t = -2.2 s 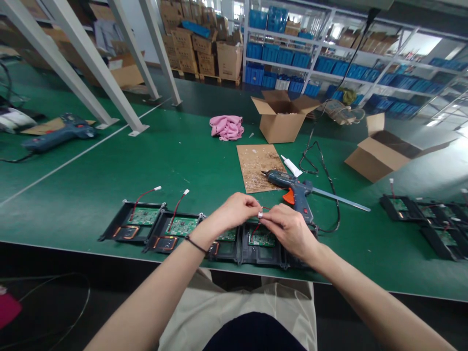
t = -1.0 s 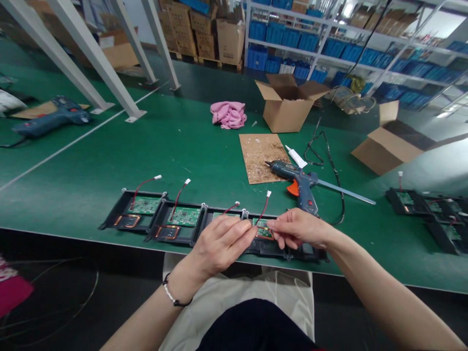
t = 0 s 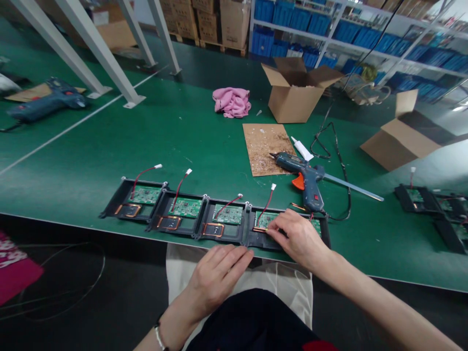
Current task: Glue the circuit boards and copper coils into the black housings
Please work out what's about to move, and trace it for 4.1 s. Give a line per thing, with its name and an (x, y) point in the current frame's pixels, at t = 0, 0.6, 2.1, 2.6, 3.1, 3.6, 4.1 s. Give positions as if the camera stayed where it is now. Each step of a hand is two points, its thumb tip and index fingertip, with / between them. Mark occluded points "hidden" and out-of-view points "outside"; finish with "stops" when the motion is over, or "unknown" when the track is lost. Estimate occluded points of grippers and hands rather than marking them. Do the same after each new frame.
left hand: (240, 265)/(252, 255) (238, 269)/(252, 259) (249, 260)/(254, 255) (252, 258)/(256, 253) (252, 256)/(255, 254) (278, 242)/(283, 234) (280, 206)/(277, 203)
right hand: (269, 231)/(271, 235) (267, 234)/(266, 238) (276, 254)/(265, 238) (277, 256)/(266, 237) (276, 256)/(264, 235) (315, 209)/(315, 207) (318, 202)/(314, 200)

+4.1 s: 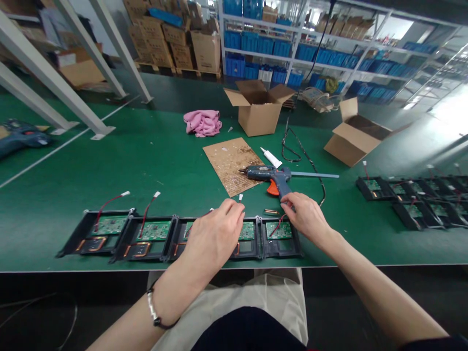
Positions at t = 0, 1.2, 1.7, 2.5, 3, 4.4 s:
rectangular copper coil: (271, 212) (280, 248) (276, 244) (274, 247) stops
left hand: (242, 215)/(242, 213) (266, 256)/(275, 246) (258, 276)/(273, 259) (260, 282)/(271, 266) (263, 273)/(270, 260) (269, 264)/(274, 252)
right hand: (286, 205)/(282, 204) (287, 240)/(292, 251) (284, 238)/(286, 243) (283, 244)/(282, 248) (281, 242)/(277, 247) (294, 257)/(281, 242)

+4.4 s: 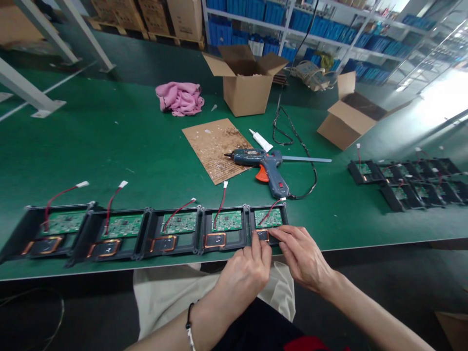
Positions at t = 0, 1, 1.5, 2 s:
left hand: (257, 255)/(263, 242) (259, 268)/(268, 251) (195, 313)/(217, 294) (198, 284)/(216, 271)
right hand: (284, 247)/(271, 232) (294, 203)/(289, 191) (261, 181)/(272, 177) (264, 170)/(265, 177)

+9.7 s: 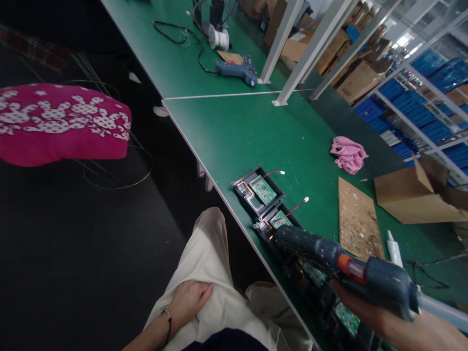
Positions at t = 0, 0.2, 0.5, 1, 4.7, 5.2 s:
blue hot glue gun with orange trigger: hidden (361, 267) (340, 244) (311, 213) (406, 293) (406, 293)

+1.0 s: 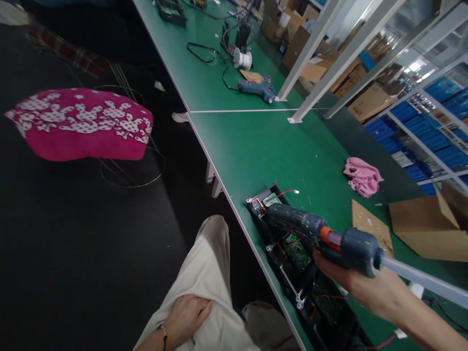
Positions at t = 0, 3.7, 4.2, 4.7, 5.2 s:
blue hot glue gun with orange trigger: (333, 243) (424, 338) stops
right hand: (322, 253)/(339, 271) outside outside outside outside

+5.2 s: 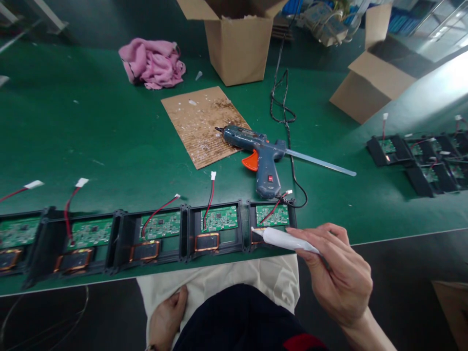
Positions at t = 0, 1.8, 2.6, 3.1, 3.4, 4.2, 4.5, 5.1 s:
white glue tube: (287, 240) (285, 236) (241, 242) (209, 247) (208, 245) (211, 247) (213, 247) (204, 253)
right hand: (301, 249)/(292, 237) (298, 234)/(291, 235) unknown

